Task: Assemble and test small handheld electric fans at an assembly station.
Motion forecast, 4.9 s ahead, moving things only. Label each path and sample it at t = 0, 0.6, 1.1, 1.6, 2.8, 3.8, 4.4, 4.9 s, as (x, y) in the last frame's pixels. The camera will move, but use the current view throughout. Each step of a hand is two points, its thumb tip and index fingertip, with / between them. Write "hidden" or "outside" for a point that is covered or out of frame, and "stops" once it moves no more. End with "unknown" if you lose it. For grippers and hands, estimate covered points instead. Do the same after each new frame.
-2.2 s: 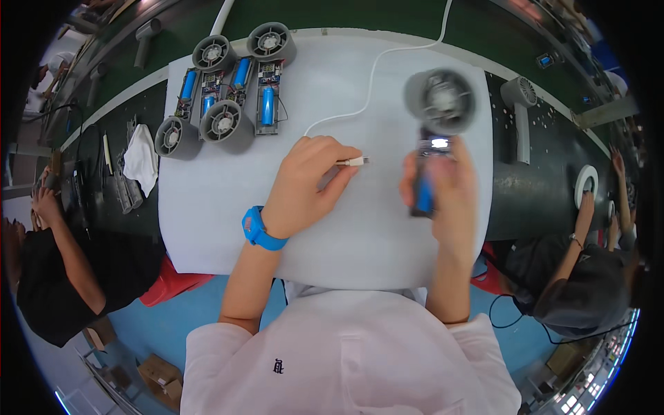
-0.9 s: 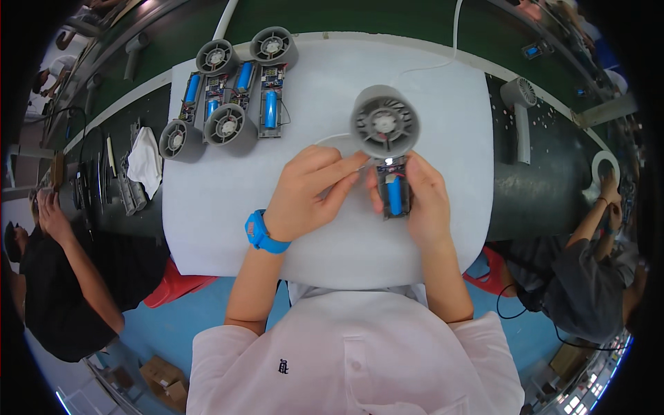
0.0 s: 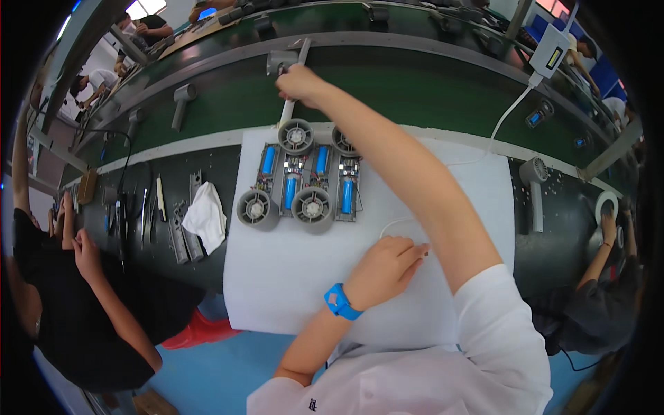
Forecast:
gray handheld fan with blue battery: (282, 68) (186, 110) stops
white charging cable: (399, 221) (434, 198) (442, 198) (439, 205) (437, 208) (429, 215) (427, 210) (420, 209)
gray handheld fan with blue battery: (539, 114) (539, 114) (535, 111) (523, 110) (487, 211) (585, 345) (564, 336) (459, 216)
left hand: (417, 264)/(426, 253) (417, 263)/(428, 247) (417, 267)/(427, 253) (414, 262)/(425, 251) (413, 262)/(422, 250) (421, 261)/(428, 250) (419, 256)/(420, 251) (412, 250)/(415, 243)
right hand: (282, 82)/(284, 85) (475, 153)/(475, 136) (521, 106)/(527, 109) (524, 117)/(523, 120) (480, 225)/(479, 206) (581, 375)/(609, 341) (596, 310)/(595, 263) (454, 237)/(451, 221)

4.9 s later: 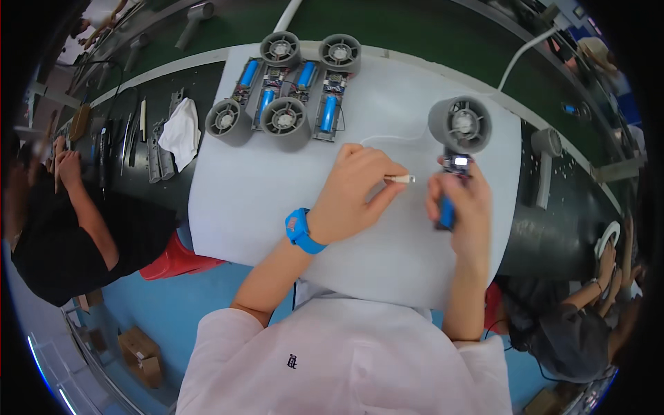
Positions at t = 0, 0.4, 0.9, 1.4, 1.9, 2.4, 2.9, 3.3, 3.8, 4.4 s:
white charging cable: (410, 139) (393, 137) (393, 139) (394, 138) (381, 142) (445, 132) stops
gray handheld fan with blue battery: (455, 156) (433, 167) (437, 168) (393, 29) outside (207, 11) stops
gray handheld fan with blue battery: (546, 160) (546, 160) (546, 160) (546, 160) (546, 160) (552, 154) (532, 171) (389, 145) (357, 129) (359, 123)
left hand: (396, 187)/(400, 178) (396, 185)/(402, 177) (393, 183)/(406, 170) (396, 194)/(413, 180) (397, 202)/(413, 188) (397, 191)/(410, 166) (331, 148)/(334, 111) (376, 202)/(367, 152) (352, 165)/(295, 116) (259, 134)/(234, 98)
right hand: (448, 181)/(446, 163) (413, 190)/(411, 170) (429, 181)/(410, 159) (429, 44)/(403, 55) (264, 5)/(271, 9) (548, 150)/(558, 147) (547, 189)/(523, 171) (445, 106)/(435, 105) (363, 129)/(364, 103) (333, 109)/(357, 81)

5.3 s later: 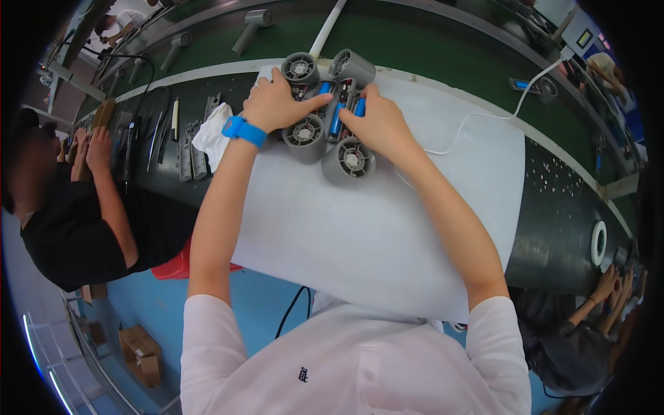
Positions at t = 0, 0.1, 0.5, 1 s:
gray handheld fan with blue battery: (354, 138) (354, 138) (352, 139) (364, 151)
gray handheld fan with blue battery: (313, 117) (313, 118) (310, 117) (286, 114)
gray handheld fan with blue battery: (345, 91) (346, 92) (346, 92) (359, 95)
left hand: (324, 103)/(271, 79) (327, 107)/(271, 73) (330, 114)/(280, 79) (311, 108)/(266, 79)
right hand: (340, 114)/(364, 100) (341, 114)/(365, 101) (342, 114)/(365, 98) (355, 112)/(376, 99)

